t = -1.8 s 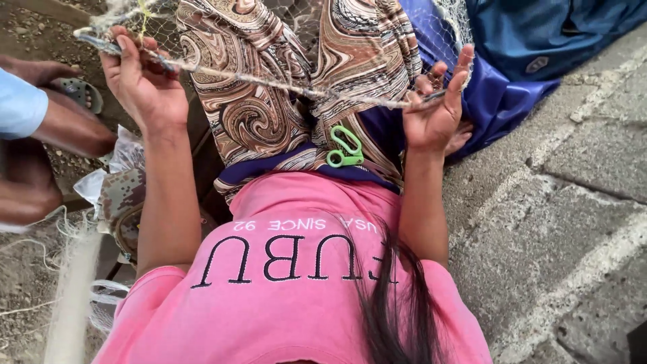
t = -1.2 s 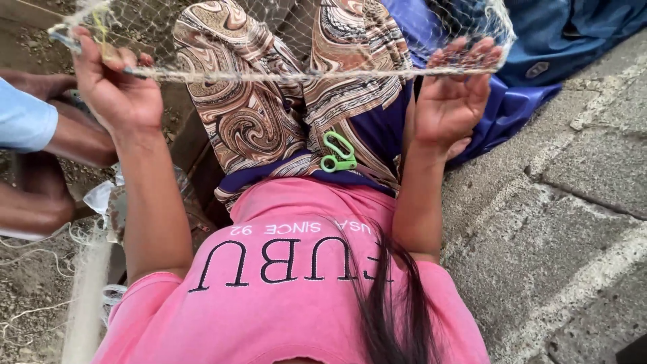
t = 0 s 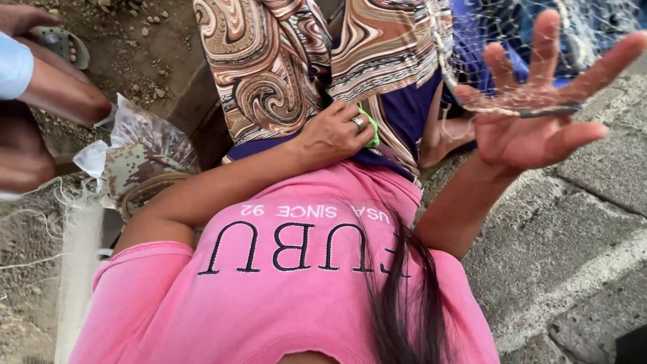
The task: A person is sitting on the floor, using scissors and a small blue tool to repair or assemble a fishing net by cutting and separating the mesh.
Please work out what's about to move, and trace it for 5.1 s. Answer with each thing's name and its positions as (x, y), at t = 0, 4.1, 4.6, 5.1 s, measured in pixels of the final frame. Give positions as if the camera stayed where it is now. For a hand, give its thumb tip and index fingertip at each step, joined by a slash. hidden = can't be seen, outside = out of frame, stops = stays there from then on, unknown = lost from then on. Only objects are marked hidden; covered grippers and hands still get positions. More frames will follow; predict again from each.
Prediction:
white mesh fishing net: (526, 56) (501, 160) (418, 89) (422, 54)
green-handled scissors: (369, 127) (193, 127) stops
blue netting needle: hidden (71, 22) (163, 114) (207, 98)
left hand: (370, 129)/(364, 128) outside (150, 70)/(143, 55) (229, 81)/(225, 77)
right hand: (603, 130)/(633, 38) outside (578, 158)/(594, 130) (561, 88)/(558, 81)

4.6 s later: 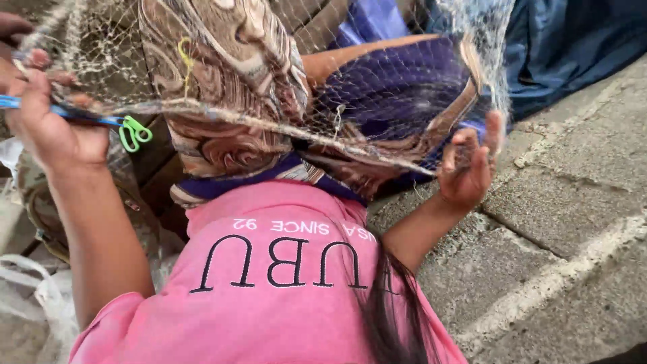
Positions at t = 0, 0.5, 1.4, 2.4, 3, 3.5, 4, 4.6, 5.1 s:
white mesh fishing net: (303, 81) (330, 57) (330, 25) (335, 33) (355, 48) (359, 49) (350, 41) (341, 43) (324, 49)
blue netting needle: (59, 111) (121, 103) (136, 83) (212, 86) (248, 214) hidden hidden (180, 93) (131, 107)
left hand: (40, 70)/(34, 56) (146, 87)/(141, 84) (144, 54)/(140, 38) (235, 75)/(237, 52) (242, 33)/(256, 12) unknown
right hand: (484, 147)/(497, 119) (476, 86)/(472, 79) (297, 107)/(287, 94) (403, 97)/(389, 77) (382, 86)/(378, 82) (383, 84)/(381, 74) (412, 96)/(394, 80) (470, 107)/(446, 106) (473, 39)/(475, 29)

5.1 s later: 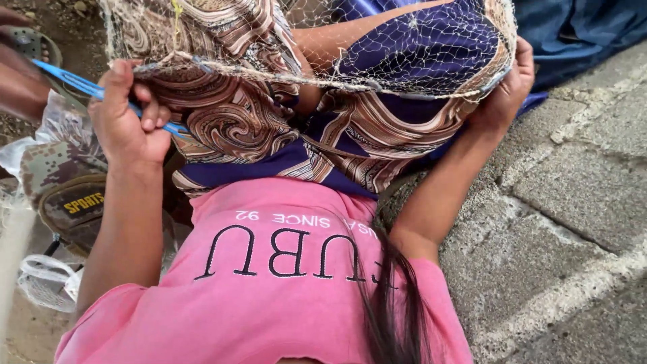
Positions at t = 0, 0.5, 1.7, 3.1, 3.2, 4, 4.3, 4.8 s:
white mesh fishing net: (334, 45) (317, 40) (330, 59) (393, 89) (396, 92) (404, 93) stops
blue netting needle: (109, 97) (88, 109) (65, 83) (273, 138) (278, 136) (298, 129) (285, 114) (277, 110)
left hand: (121, 63)/(133, 70) (107, 74)/(113, 89) (106, 62)/(102, 84) (278, 119)/(305, 95) (286, 122)/(309, 96) (325, 137)/(317, 99) (284, 122)/(296, 96) (284, 102)/(303, 97)
right hand: (504, 45)/(508, 34) (506, 35)/(505, 29) (492, 117)/(508, 107) (353, 109)/(349, 100) (357, 104)/(353, 85) (357, 96)/(358, 90) (360, 95)/(358, 86) (341, 97)/(346, 87)

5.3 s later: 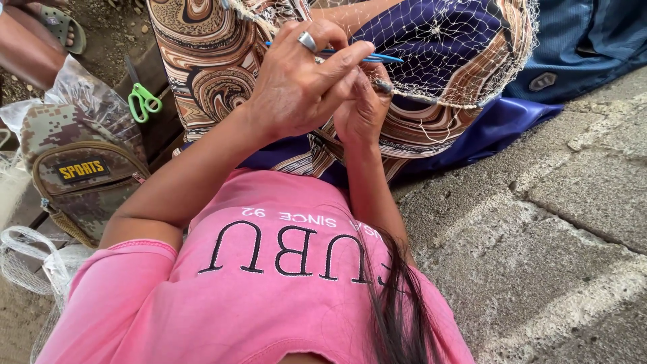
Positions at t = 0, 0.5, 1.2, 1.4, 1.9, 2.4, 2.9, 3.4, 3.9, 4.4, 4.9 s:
white mesh fishing net: (425, 51) (411, 43) (407, 50) (408, 50) (410, 50) (411, 50) (410, 47) (418, 46) (422, 46) (421, 50) (403, 43)
blue netting needle: (336, 53) (392, 141) (404, 166) (410, 171) (414, 182) (413, 183) (271, 68) (327, 61) (314, 57) (291, 39) (313, 206)
left hand: (356, 71)/(367, 43) (419, 166)/(416, 164) (432, 189)/(428, 186) (435, 200)/(431, 194) (439, 214)/(431, 207) (440, 202)/(444, 197) (283, 60)/(301, 54) (343, 70)/(356, 52) (345, 64)/(361, 59) (333, 66)/(327, 71) (316, 222)/(335, 224)
right hand: (356, 69)/(359, 69) (362, 62)/(369, 57) (344, 61)/(347, 57) (346, 61)/(350, 55) (344, 63)/(349, 57) (344, 60)/(348, 59) (342, 63)/(344, 59) (344, 77)/(342, 65) (338, 73)/(342, 52) (335, 77)/(333, 71) (317, 82)/(322, 80)

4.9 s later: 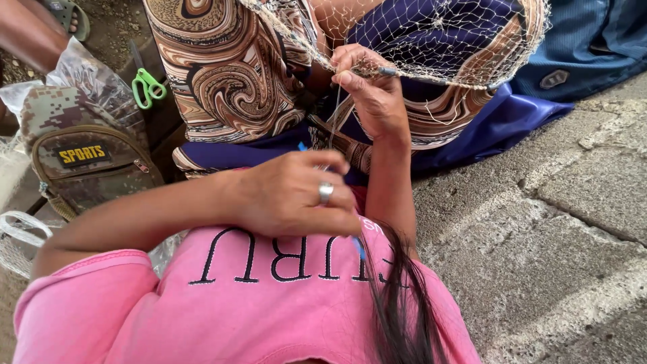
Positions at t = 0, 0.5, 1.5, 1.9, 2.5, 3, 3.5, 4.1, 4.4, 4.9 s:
white mesh fishing net: (425, 40) (412, 42) (439, 46) (451, 49) (438, 46) (423, 41) (434, 46) (435, 51) (429, 47) (415, 44)
blue netting needle: (334, 200) (276, 149) (312, 68) (388, 74) (361, 72) (342, 54) (329, 41) (299, 34) (341, 167) (279, 141)
left hand: (337, 216)/(355, 218) (290, 149)/(301, 125) (330, 73)/(358, 58) (410, 65)/(421, 59) (365, 88)/(392, 85) unknown
right hand: (336, 77)/(340, 76) (326, 80)/(329, 79) (350, 76)/(353, 66) (388, 78)/(384, 52) (349, 74)/(349, 58) (346, 75)/(351, 74) (349, 77)/(352, 68) (348, 75)/(347, 73) (341, 83)/(341, 78) (319, 86)/(324, 86)

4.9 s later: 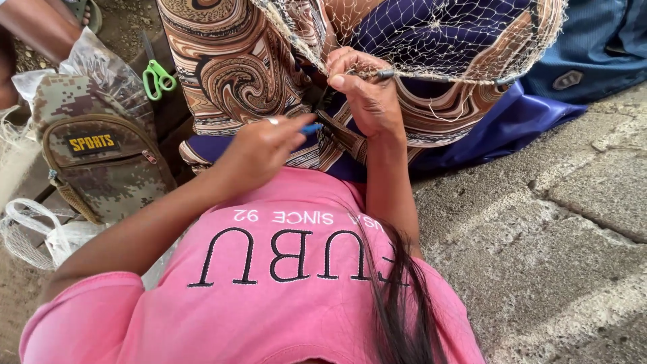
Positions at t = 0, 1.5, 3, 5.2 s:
white mesh fishing net: (430, 40) (435, 38) (446, 47) (449, 37)
blue netting needle: (288, 134) (305, 119) (318, 60) hidden
left hand: (299, 138)/(313, 113) (327, 121)/(355, 97) (342, 61)/(366, 48) unknown
right hand: (331, 80)/(336, 80) (379, 58)/(385, 32) (393, 64)/(386, 59) (366, 71)/(371, 66)

